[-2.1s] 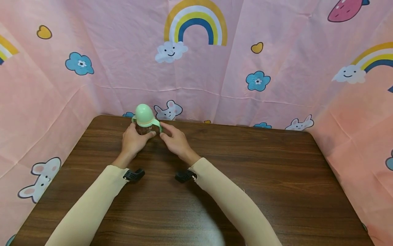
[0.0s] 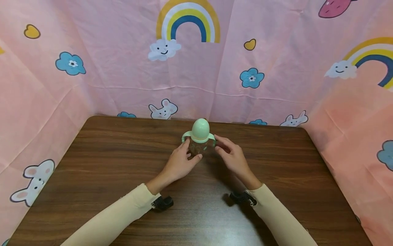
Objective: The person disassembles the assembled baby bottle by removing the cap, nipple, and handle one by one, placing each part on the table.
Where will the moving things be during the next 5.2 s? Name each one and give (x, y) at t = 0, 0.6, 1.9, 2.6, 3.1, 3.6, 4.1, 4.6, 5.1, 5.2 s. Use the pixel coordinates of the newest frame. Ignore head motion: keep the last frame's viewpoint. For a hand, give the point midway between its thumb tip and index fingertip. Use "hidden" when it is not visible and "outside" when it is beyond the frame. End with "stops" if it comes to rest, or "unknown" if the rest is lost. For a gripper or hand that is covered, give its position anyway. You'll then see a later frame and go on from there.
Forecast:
clear baby bottle with yellow collar and green handles: (199, 144) (205, 148) (206, 148) (205, 145) stops
mint green dome bottle cap: (200, 128) (207, 133) stops
left hand: (190, 144) (198, 150) (190, 142) (201, 135) stops
right hand: (208, 141) (215, 145) (215, 131) (199, 125) (196, 128) stops

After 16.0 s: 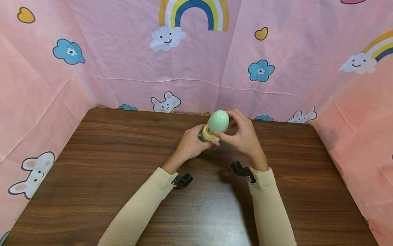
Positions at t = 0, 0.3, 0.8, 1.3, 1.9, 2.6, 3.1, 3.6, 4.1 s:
mint green dome bottle cap: (218, 122) (222, 120) (230, 118) (239, 117) (247, 119) (249, 123) (248, 128) (248, 131) (248, 133)
right hand: (211, 124) (215, 122) (222, 120) (231, 119) (239, 120) (242, 124) (242, 129) (242, 131) (243, 133)

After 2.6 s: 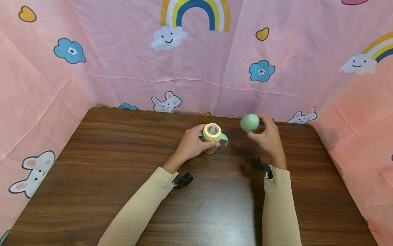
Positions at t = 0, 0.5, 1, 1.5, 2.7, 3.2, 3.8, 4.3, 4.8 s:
mint green dome bottle cap: (249, 123) (248, 128) (248, 131) (249, 133) (248, 136) stops
right hand: (243, 124) (242, 129) (243, 131) (244, 133) (244, 136) stops

